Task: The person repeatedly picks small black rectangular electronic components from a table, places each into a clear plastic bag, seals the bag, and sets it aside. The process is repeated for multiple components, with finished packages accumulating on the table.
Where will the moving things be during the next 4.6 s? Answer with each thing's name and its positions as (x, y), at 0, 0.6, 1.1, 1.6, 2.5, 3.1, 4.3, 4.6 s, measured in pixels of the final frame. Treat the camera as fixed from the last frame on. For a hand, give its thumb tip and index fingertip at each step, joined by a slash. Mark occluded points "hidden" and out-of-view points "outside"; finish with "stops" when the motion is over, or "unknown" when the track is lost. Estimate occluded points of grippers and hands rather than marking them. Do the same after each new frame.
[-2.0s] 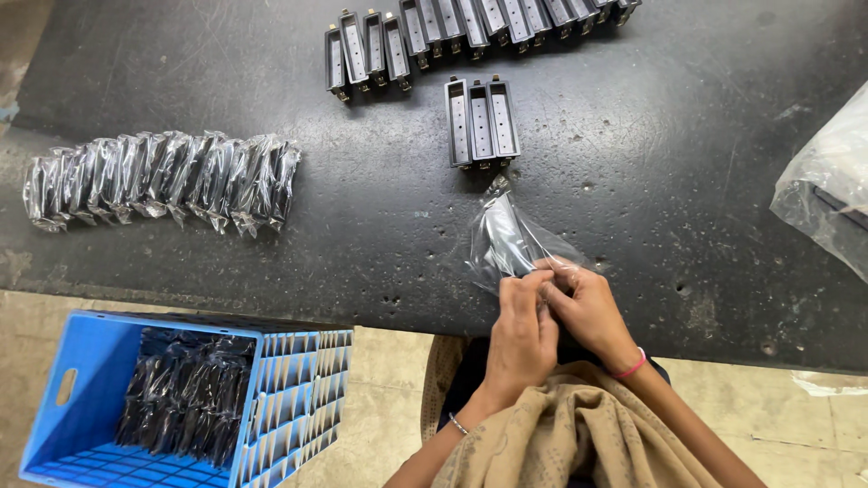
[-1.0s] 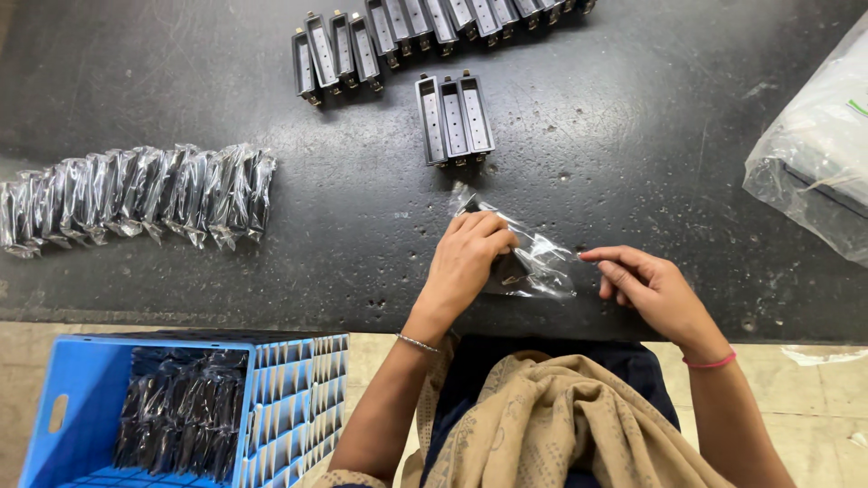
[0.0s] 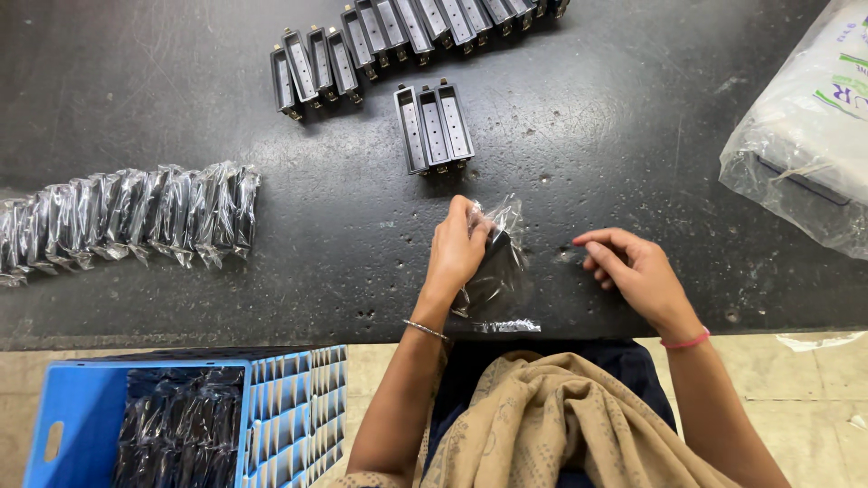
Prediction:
black component in clear plastic bag: (488, 266) (493, 265) (490, 264) (510, 257) (515, 283) (516, 284) (512, 267) (517, 272)
left hand: (490, 220)/(472, 212) (496, 225)/(485, 214) (473, 213)/(470, 220) (481, 280)/(421, 203) (518, 255)/(504, 249) (526, 277)/(486, 234) (515, 266)/(501, 252) (521, 274)/(507, 256)
right hand: (590, 246)/(576, 243) (511, 189)/(506, 180) (518, 245)/(511, 221) (533, 254)/(525, 236) (534, 291)/(522, 269) (536, 297)/(523, 280) (545, 258)/(530, 235) (538, 266)/(524, 243)

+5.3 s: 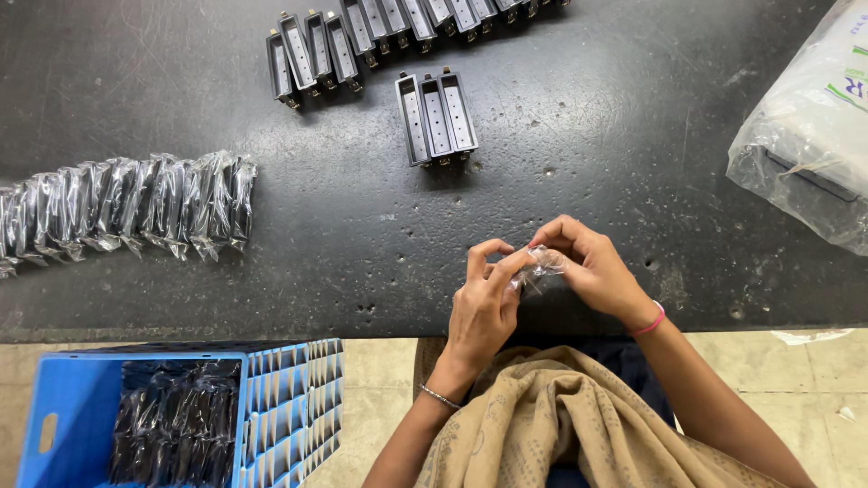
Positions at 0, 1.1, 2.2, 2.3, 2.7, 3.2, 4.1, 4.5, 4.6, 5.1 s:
black component in clear plastic bag: (529, 271) (517, 274) (506, 277) (505, 276) (513, 262) (349, 202) (178, 190) (190, 201) (190, 201) hidden
left hand: (515, 284)/(528, 253) (508, 279)/(516, 255) (514, 277)/(500, 258) (514, 275)/(498, 255) (524, 274)/(503, 242) (365, 214)/(368, 187) (193, 168)/(168, 137) (333, 174)/(302, 148) (394, 183)/(367, 152) (513, 253)/(506, 226)
right hand: (543, 254)/(536, 244) (529, 259)/(524, 245) (538, 261)/(516, 250) (538, 263)/(516, 250) (542, 265)/(534, 242) (549, 257)/(539, 226) (559, 276)/(546, 262) (540, 278)/(531, 265) (542, 274)/(534, 261) (805, 177)/(854, 148)

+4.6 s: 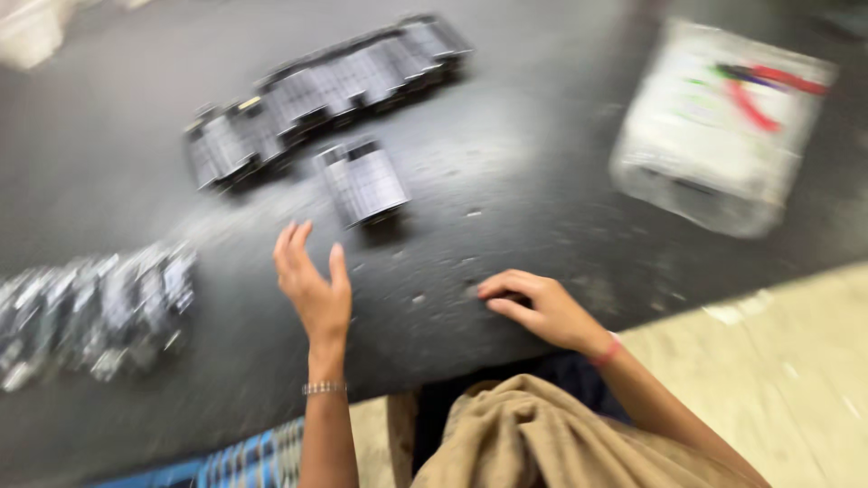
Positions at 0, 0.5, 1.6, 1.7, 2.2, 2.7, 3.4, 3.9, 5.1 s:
clear plastic bag: hidden hidden hidden (707, 156) (682, 171) (634, 210) (511, 268) (468, 290) (467, 262)
clear plastic bag: hidden hidden hidden hidden hidden (670, 194) (685, 225) (566, 270) (660, 181)
left hand: (337, 247)/(305, 223) (463, 290)/(452, 267) (466, 292)/(458, 270) (466, 291)/(460, 271) (470, 291)/(463, 269) (572, 277)/(577, 256) (474, 256)/(465, 246) (448, 273)/(439, 258) (450, 270)/(444, 252)
right hand: (494, 304)/(484, 294) (685, 179)/(712, 150) (697, 136)/(726, 140) (689, 141)/(723, 147) (667, 180)/(680, 183) (576, 251)/(577, 245) (635, 206)/(676, 172) (557, 281)/(541, 288) (581, 223)/(602, 189)

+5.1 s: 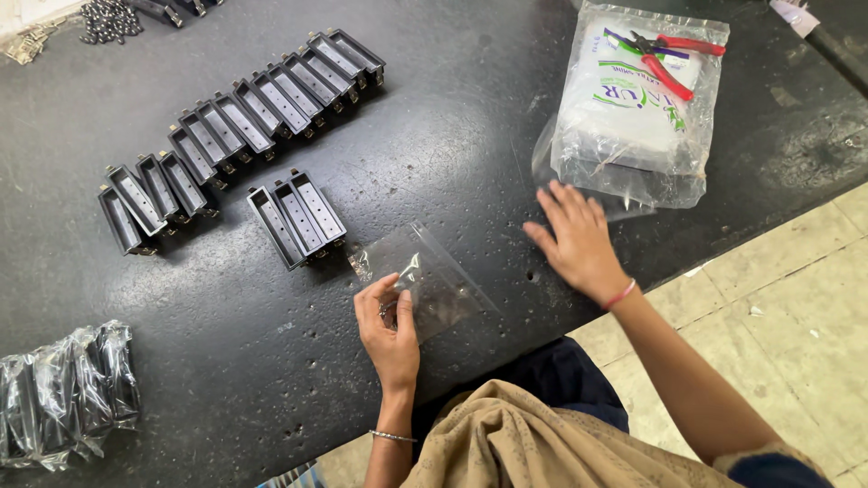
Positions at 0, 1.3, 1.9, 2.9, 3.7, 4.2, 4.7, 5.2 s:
clear plastic bag: (420, 282) (403, 322) (437, 356) (432, 351) (440, 352) (441, 349) (442, 353) (439, 336)
clear plastic bag: (586, 176) (562, 199) stops
left hand: (405, 293)/(396, 276) (383, 334)/(356, 304) (414, 318)/(381, 283) (392, 310)/(398, 318) (406, 315)/(406, 318) (397, 323)/(392, 316) (395, 319)/(401, 324) (394, 308)/(403, 311)
right hand: (526, 223)/(540, 185) (445, 306)/(441, 289) (433, 327)/(423, 322) (422, 301)/(423, 299) (420, 309)/(423, 304) (430, 301)/(429, 296) (430, 300)/(437, 300) (433, 280)/(444, 298)

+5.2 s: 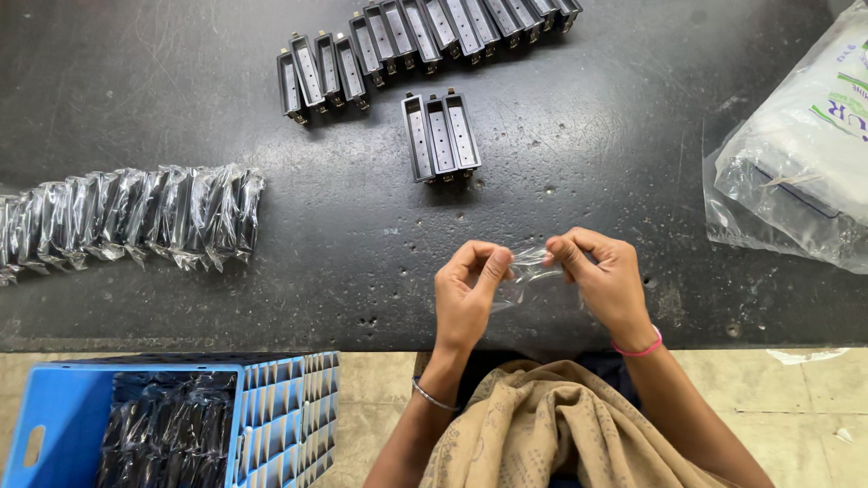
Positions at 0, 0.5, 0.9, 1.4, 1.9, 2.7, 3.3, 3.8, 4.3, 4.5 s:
clear plastic bag: (534, 296) (533, 307) (521, 319) (512, 310) (436, 302) (450, 306) (464, 305) (476, 246) (512, 222) (500, 226)
left hand: (504, 251)/(508, 258) (527, 274)/(520, 239) (491, 253)/(491, 216) (500, 258)/(499, 223) (430, 227)/(437, 201) (472, 224)/(497, 216) (490, 244)/(507, 244) (530, 276)/(536, 274) (554, 322)/(549, 320) (483, 238)/(435, 205)
right hand: (552, 241)/(551, 264) (550, 248)/(550, 279) (531, 260)/(523, 265) (539, 244)/(530, 255) (569, 257)/(532, 276) (528, 291)/(505, 290) (508, 319)/(474, 303) (519, 265)/(507, 236) (513, 277)/(514, 210) (512, 297)/(508, 220)

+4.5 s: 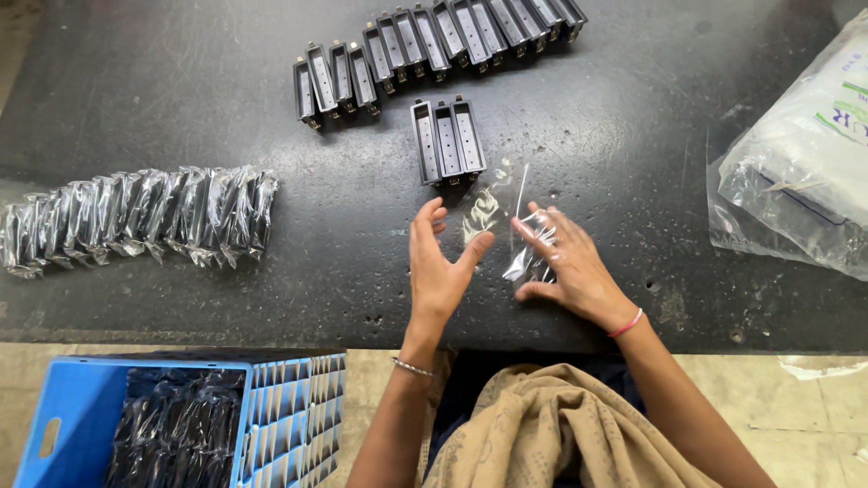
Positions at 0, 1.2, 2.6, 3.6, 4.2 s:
clear plastic bag: (505, 228) (440, 256) (438, 244) (494, 244) (505, 246)
black rectangular component: (468, 137) (468, 137) (497, 172) (514, 249) (508, 241)
left hand: (487, 238)/(441, 206) (497, 306)/(456, 241) (483, 252)/(479, 228) (512, 284)/(505, 244) (543, 317)/(543, 296)
right hand: (517, 299)/(513, 222) (459, 293)/(433, 242) (501, 201)/(517, 192) (540, 286)/(537, 285) (533, 273)/(534, 266)

